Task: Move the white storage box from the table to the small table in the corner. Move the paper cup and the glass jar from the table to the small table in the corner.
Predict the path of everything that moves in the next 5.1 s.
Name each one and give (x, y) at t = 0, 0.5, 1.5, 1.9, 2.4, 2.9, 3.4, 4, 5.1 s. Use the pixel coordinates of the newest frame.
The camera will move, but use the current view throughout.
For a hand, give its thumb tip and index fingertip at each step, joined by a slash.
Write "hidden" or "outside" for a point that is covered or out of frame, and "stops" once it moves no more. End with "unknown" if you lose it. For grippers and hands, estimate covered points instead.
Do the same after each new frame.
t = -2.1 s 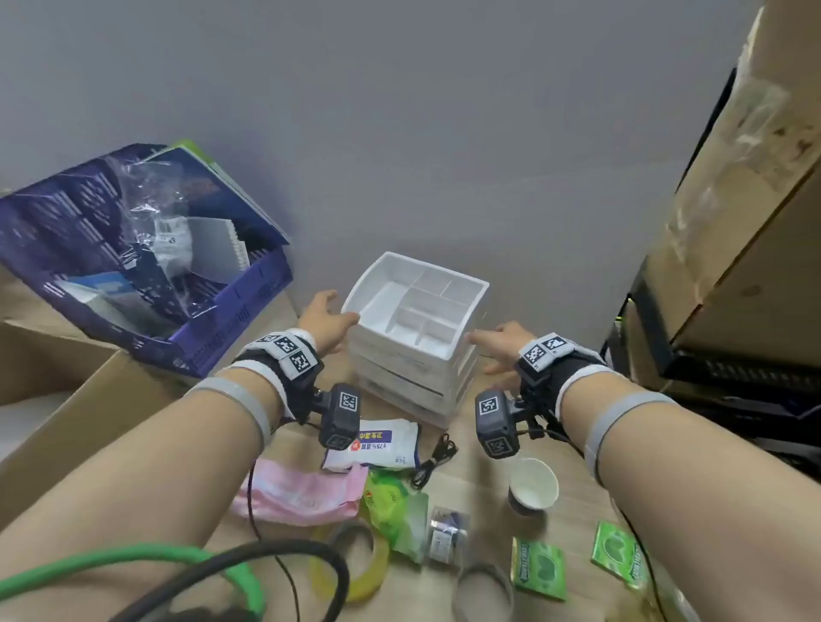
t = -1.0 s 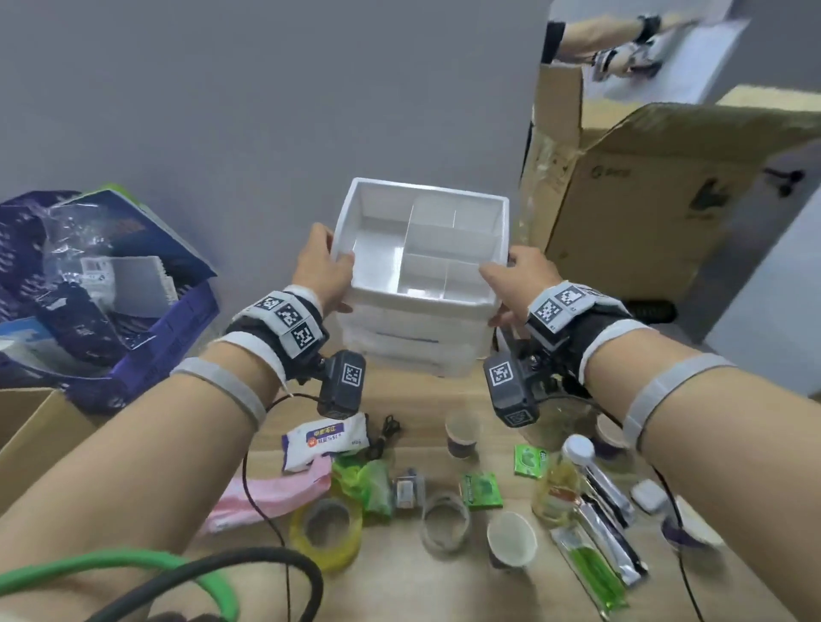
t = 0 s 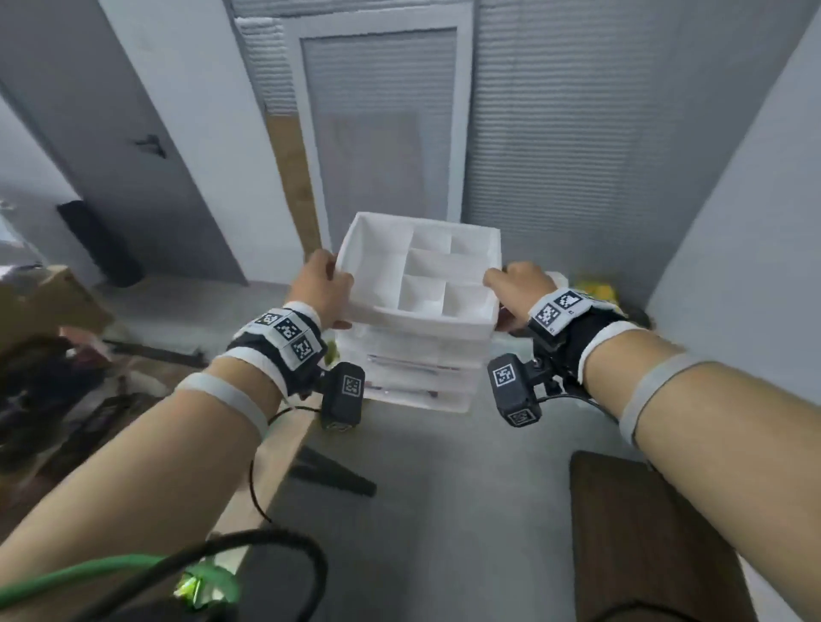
white plastic storage box with drawers: (416, 308) (655, 432) (734, 504) (745, 510) (705, 526) stops
purple and white paper cup: (216, 460) (216, 460) (216, 460) (216, 460) (216, 460) (216, 460) (216, 460) (197, 474) (106, 460)
left hand: (349, 275)/(345, 272) (594, 385)/(599, 375) (691, 450)/(707, 444) (709, 458)/(717, 441) (627, 327)/(635, 328) (364, 356)/(370, 349) (137, 530)/(132, 522) (90, 611)/(96, 616) outside
right hand: (487, 278)/(489, 298) (713, 471)/(719, 475) (749, 533)/(764, 549) (758, 535)/(771, 561) (711, 362)/(704, 362) (432, 312)/(429, 315) (211, 455)/(209, 446) (197, 474)/(170, 464) (87, 485)/(92, 445)

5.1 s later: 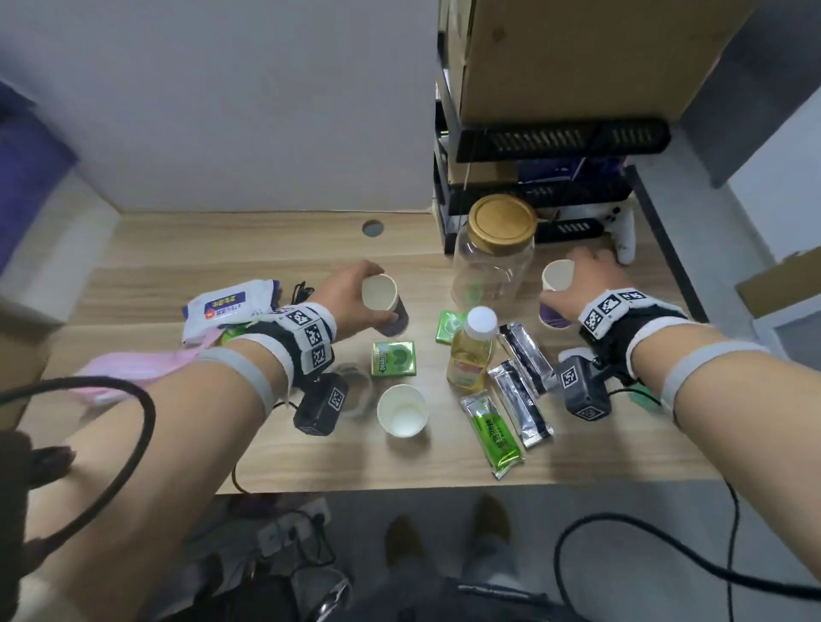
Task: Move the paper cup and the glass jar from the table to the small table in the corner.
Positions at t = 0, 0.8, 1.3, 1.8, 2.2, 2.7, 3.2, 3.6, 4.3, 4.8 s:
purple and white paper cup: (558, 285) (464, 332) (405, 309) (407, 260) (414, 241) (413, 230) (638, 157) outside outside outside
purple and white paper cup: (384, 303) (403, 418) hidden hidden hidden hidden hidden hidden hidden hidden
purple and white paper cup: (555, 310) (431, 333) hidden hidden hidden hidden hidden hidden hidden hidden
purple and white paper cup: (403, 412) (404, 432) hidden hidden hidden hidden hidden hidden hidden hidden
glass jar with wooden lid: (494, 251) (494, 251) (494, 251) (494, 251) (488, 252) (497, 249) (788, 195) hidden outside outside
left hand: (394, 317)/(379, 272) (425, 452)/(409, 391) (422, 355)/(376, 273) (428, 291)/(400, 207) (420, 260)/(410, 208) (422, 247)/(409, 206) (641, 190)/(635, 115) outside outside outside
right hand: (544, 301)/(574, 269) (450, 351)/(457, 277) (394, 341)/(397, 259) (398, 267)/(404, 219) (486, 256)/(502, 192) (492, 245)/(501, 189) (815, 222)/outside unknown

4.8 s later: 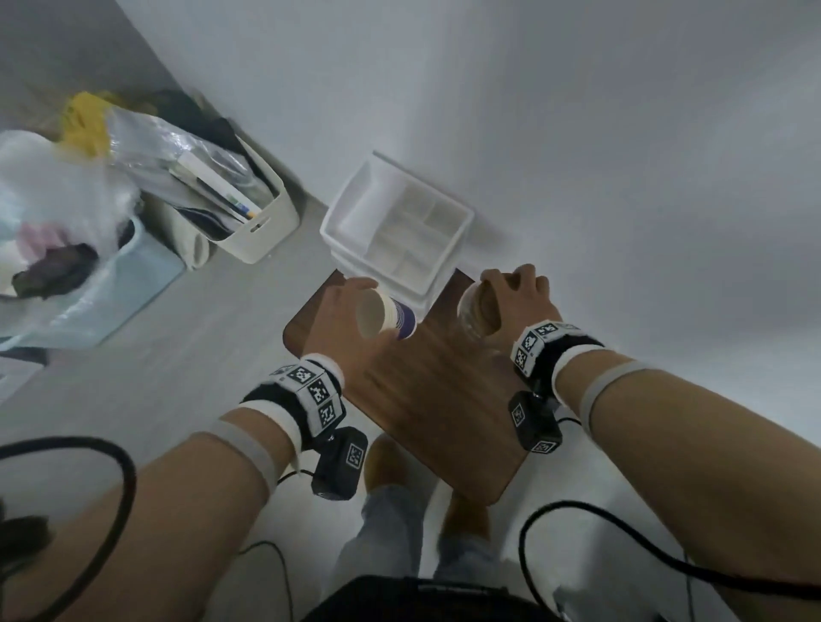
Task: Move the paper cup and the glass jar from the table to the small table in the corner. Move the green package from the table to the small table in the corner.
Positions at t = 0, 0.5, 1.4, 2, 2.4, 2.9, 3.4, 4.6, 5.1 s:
purple and white paper cup: (385, 315) (433, 310) (518, 322) (527, 314) (527, 314) hidden hidden hidden hidden
glass jar with wooden lid: (480, 310) (460, 285) (477, 284) (477, 284) (477, 284) hidden hidden hidden hidden
left hand: (394, 334)/(375, 285) (435, 335)/(428, 292) (485, 334)/(472, 323) (458, 345)/(461, 342) (445, 343)/(457, 338) outside unknown
right hand: (472, 336)/(483, 280) (453, 305)/(466, 260) (494, 341)/(522, 323) (503, 346)/(531, 344) (498, 342)/(482, 338) outside unknown

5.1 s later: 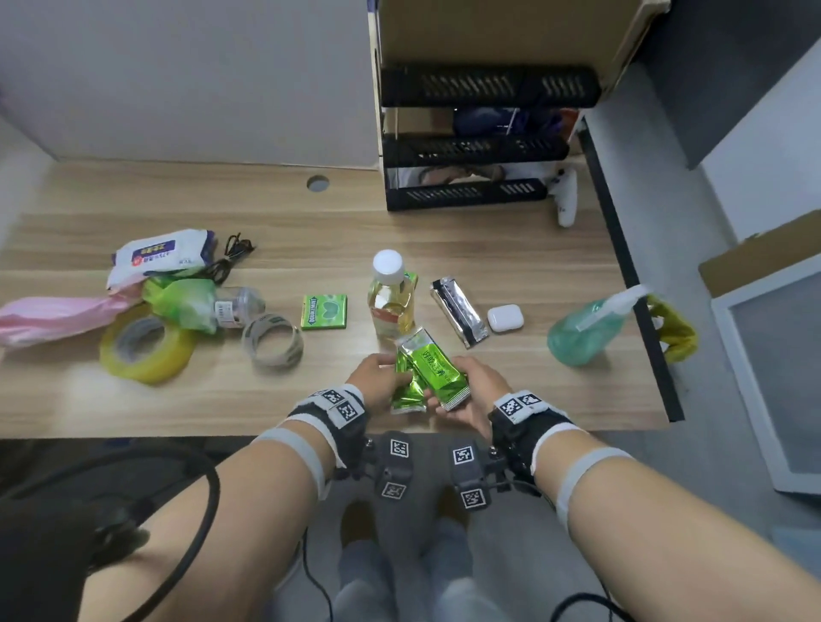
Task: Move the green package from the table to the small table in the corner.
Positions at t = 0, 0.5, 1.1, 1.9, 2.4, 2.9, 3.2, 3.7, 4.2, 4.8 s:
long green and silver foil packet: (408, 389) (397, 381) (342, 373) (272, 341) (276, 290) (274, 257) (262, 251) (250, 244) (373, 317) outside
long green and silver foil packet: (434, 368) (399, 367) hidden hidden hidden hidden hidden hidden hidden hidden
long green and silver foil packet: (459, 312) (450, 299) (441, 343) (297, 314) hidden hidden hidden hidden hidden hidden
square green gum pack: (393, 284) (393, 284) (393, 284) (393, 284) (393, 284) (397, 284) (392, 289) (336, 319) (453, 353) outside
small bottle of yellow drink: (390, 298) (390, 298) (390, 298) (380, 296) (406, 288) (442, 251) (442, 251) (442, 251) (442, 251) hidden
left hand: (414, 380)/(407, 374) (414, 357)/(416, 370) (351, 345)/(353, 356) (300, 313)/(309, 326) (303, 272)/(303, 283) (301, 244)/(300, 254) (290, 243)/(292, 252) (278, 238)/(286, 246) (405, 315)/(415, 334) outside
right hand: (451, 366)/(434, 374) (456, 333)/(454, 315) (437, 336)/(440, 350) (332, 342)/(363, 335) (386, 313)/(414, 290) (377, 305)/(394, 296) (381, 300)/(383, 269) (322, 335)/(325, 283) (405, 368)/(464, 332) outside

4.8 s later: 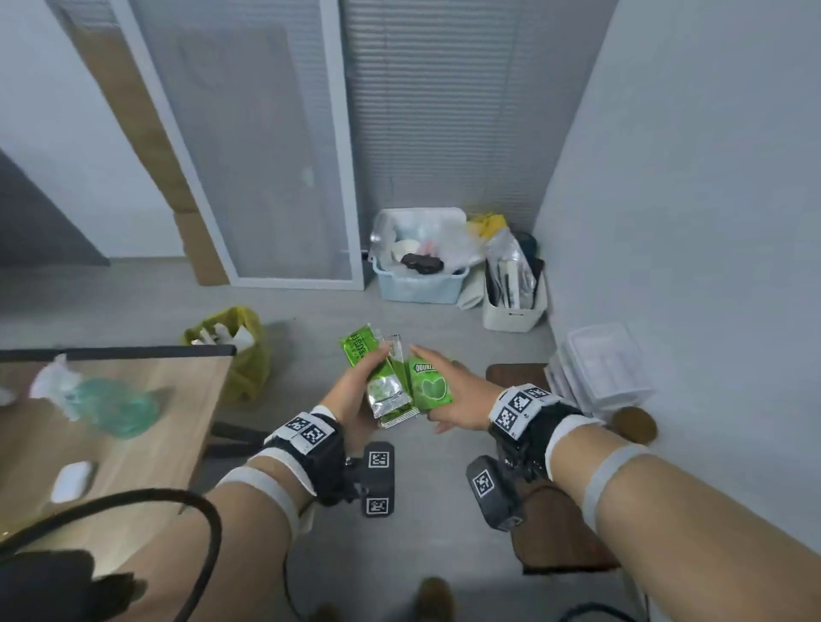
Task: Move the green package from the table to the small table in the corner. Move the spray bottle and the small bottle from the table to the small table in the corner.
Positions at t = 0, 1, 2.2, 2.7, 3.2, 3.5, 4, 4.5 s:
long green and silver foil packet: (378, 376) (628, 481) (655, 526) (661, 524) (655, 516) stops
square green gum pack: (430, 385) (673, 563) (636, 558) stops
left hand: (395, 348)/(416, 364) (660, 488)/(633, 498) (670, 523)/(650, 530) (671, 538)/(646, 530) (627, 533)/(642, 537) (630, 509)/(637, 512) (620, 377)/(627, 375) (346, 354)/(352, 344)
right hand: (428, 418)/(405, 343) (681, 565)/(688, 567) (642, 566)/(649, 560) (635, 562)/(642, 558) (631, 555)/(638, 566) (654, 544)/(650, 546) (668, 377)/(663, 378) (394, 325)/(387, 325)

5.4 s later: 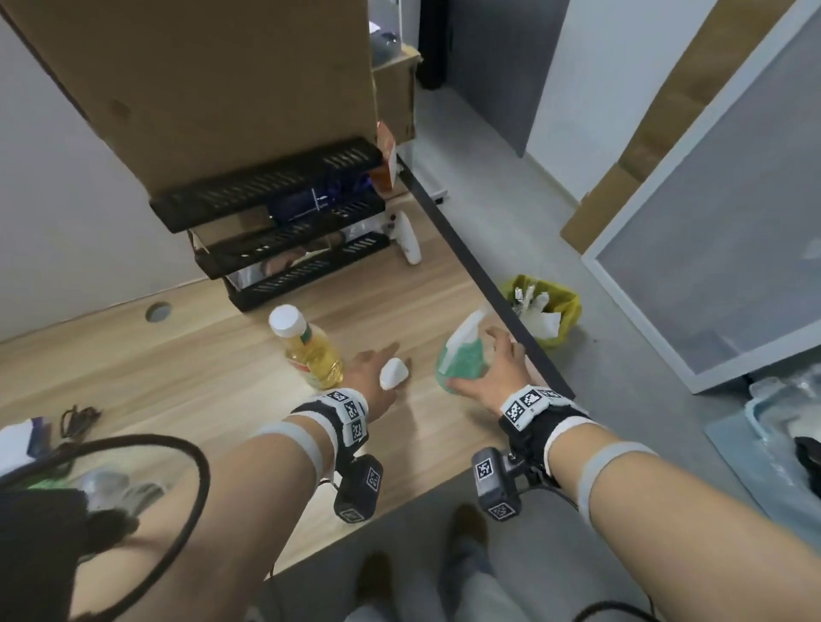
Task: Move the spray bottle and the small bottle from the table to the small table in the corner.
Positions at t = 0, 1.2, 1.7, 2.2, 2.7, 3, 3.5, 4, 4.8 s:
green spray bottle: (462, 355) outside outside outside outside outside stops
small white earbud case: (394, 373) outside outside outside outside outside outside outside hidden
left hand: (394, 394)/(393, 345) outside outside outside outside outside outside outside outside
right hand: (448, 385)/(486, 332) outside outside outside outside outside outside outside outside

